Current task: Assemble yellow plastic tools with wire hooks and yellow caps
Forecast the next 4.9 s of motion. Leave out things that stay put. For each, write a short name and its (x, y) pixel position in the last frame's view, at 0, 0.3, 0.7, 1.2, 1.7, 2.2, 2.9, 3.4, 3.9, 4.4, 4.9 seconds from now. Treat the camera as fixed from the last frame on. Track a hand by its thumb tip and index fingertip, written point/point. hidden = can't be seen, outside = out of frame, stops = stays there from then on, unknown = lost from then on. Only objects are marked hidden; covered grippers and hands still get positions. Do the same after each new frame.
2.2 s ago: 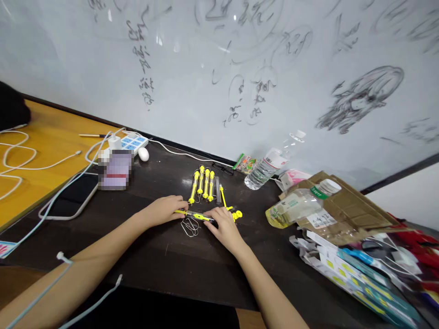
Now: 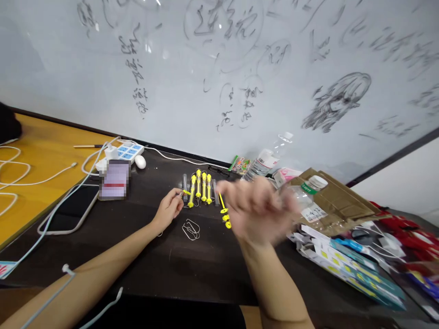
yellow plastic rod: (173, 203) (178, 207) (184, 212) (193, 219) (192, 223) hidden hidden (181, 217) (183, 218) (183, 219) (190, 217)
short yellow plastic stem: (187, 192) (190, 197) (196, 199) (206, 220) (203, 224) (205, 220) (213, 225) (215, 210) (224, 210) hidden hidden
round yellow cap: hidden hidden hidden hidden hidden hidden hidden (174, 229) (176, 231) (176, 231) (189, 232)
left hand: (182, 194)/(185, 195) (186, 198)/(188, 200) (190, 203)/(192, 202) (201, 219)/(204, 222) (203, 222)/(203, 226) (199, 220)/(200, 221) (197, 219)/(196, 221) (193, 203)/(194, 206) (197, 208)/(197, 208) (196, 208)/(197, 210) (195, 199)/(195, 201)

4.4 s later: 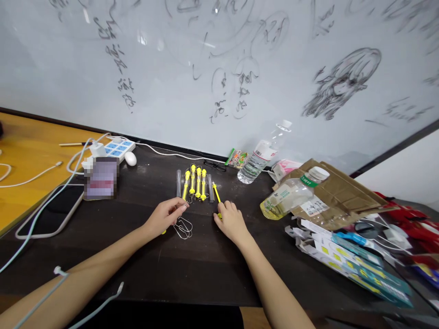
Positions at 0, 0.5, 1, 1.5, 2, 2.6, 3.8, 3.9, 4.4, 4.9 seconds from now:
yellow plastic rod: (171, 218) (179, 216) (186, 214) (192, 206) (190, 206) (191, 215) (188, 228) (188, 227) (189, 223) (191, 222)
round yellow cap: (164, 231) (177, 232) (194, 227) (202, 212) (201, 212) hidden hidden hidden hidden hidden
left hand: (186, 207)/(188, 208) (183, 197)/(185, 199) (181, 197)/(176, 198) (182, 198)/(181, 196) (179, 196)/(176, 196) (190, 218)/(197, 215) (194, 232)/(201, 212) (194, 231)/(202, 213) (190, 225)/(196, 210) (193, 223)/(197, 211)
right hand: (216, 214)/(219, 213) (202, 216)/(200, 220) (187, 232)/(189, 232) (200, 215)/(196, 208) (201, 216)/(203, 209) (200, 220)/(199, 212) (196, 222)/(197, 227) (196, 224)/(197, 227) (193, 226)/(196, 237) (194, 228)/(201, 239)

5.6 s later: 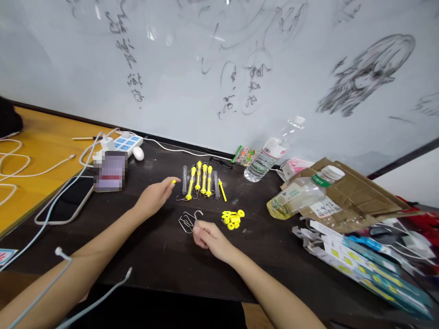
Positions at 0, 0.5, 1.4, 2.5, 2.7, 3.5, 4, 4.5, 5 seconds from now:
yellow plastic rod: (172, 183) (176, 207) (192, 203) (224, 196) (240, 197) (226, 192) stops
round yellow cap: hidden (172, 216) (199, 213) (182, 190) (176, 187) (184, 196) (219, 228) (222, 226) (222, 226)
left hand: (174, 185)/(179, 181) (186, 193)/(187, 197) (191, 196)/(193, 196) (186, 194)/(187, 188) (177, 190)/(178, 181) (184, 198)/(184, 196) (218, 229)/(216, 229) (211, 220)/(214, 217) (185, 198)/(188, 198)
right hand: (194, 227)/(202, 241) (196, 225)/(203, 233) (199, 218)/(202, 225) (232, 195)/(236, 195) (238, 187)/(238, 186) (237, 196)/(234, 194) (238, 192)/(231, 196) (247, 191)/(233, 195) (255, 191)/(239, 196)

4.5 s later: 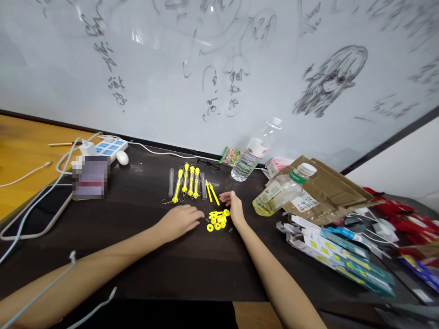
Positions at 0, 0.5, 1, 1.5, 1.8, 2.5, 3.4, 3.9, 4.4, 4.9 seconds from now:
yellow tool with clear tube and hook: (178, 186) (178, 186) (178, 186) (178, 186) (179, 183) (176, 185) (184, 213) stops
left hand: (198, 222)/(202, 219) (171, 202)/(175, 202) (170, 204)/(173, 197) (178, 192)/(174, 192) (182, 188)/(175, 190) (177, 192)/(172, 191) (175, 219)/(175, 212) (173, 217)/(176, 211) stops
right hand: (233, 191)/(220, 197) (240, 191)/(226, 197) (238, 191)/(227, 197) (236, 192)/(225, 198) (234, 192)/(224, 198) (233, 193)/(224, 197) (206, 209)/(208, 219) (205, 211)/(207, 220) (210, 211)/(207, 215) (206, 212)/(206, 218)

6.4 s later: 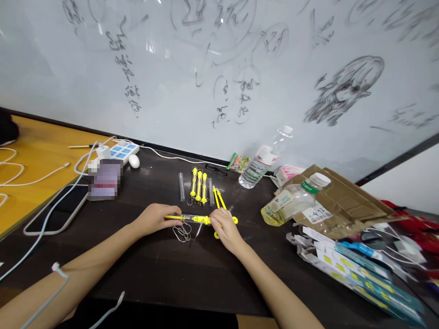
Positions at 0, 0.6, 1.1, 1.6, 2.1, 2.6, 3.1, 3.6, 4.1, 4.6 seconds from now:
yellow tool with clear tube and hook: (190, 218) (190, 219) (190, 218) (189, 219) (190, 218) (187, 215) (186, 209) (186, 207) (189, 219) (188, 214)
round yellow cap: hidden hidden hidden hidden hidden (220, 223) (199, 235) (194, 232) stops
left hand: (181, 224)/(179, 218) (181, 224)/(179, 217) (181, 224)/(179, 218) (181, 224)/(179, 219) (181, 224)/(179, 218) (180, 219)/(178, 214) (180, 215)/(177, 210) (180, 214)/(177, 209) (181, 223)/(180, 217) (184, 223)/(193, 207)
right hand: (211, 217)/(210, 226) (210, 219)/(210, 225) (213, 217)/(210, 224) (211, 218)/(212, 229) (211, 219)/(211, 227) (211, 219)/(210, 217) (198, 237)/(200, 236) (198, 231)/(200, 228) (205, 224)/(201, 215) (197, 219)/(205, 210)

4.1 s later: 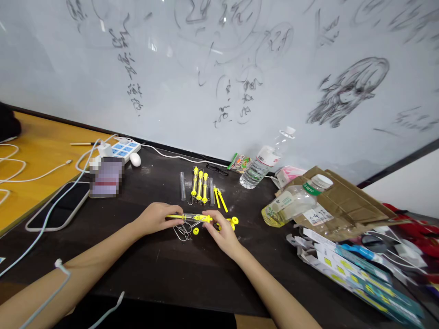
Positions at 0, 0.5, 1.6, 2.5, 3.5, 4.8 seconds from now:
yellow tool with clear tube and hook: (190, 218) (189, 213) (190, 220) (190, 222) (191, 229) (186, 238)
left hand: (183, 222)/(181, 216) (185, 222)/(195, 206) (190, 223)/(198, 215) (192, 227)/(193, 222) (191, 234)/(187, 233) (190, 246)/(184, 240)
right hand: (206, 223)/(203, 215) (199, 218)/(206, 209) (196, 227)/(194, 232) (195, 224)/(196, 222) (198, 227)/(194, 226) (197, 234)/(190, 236)

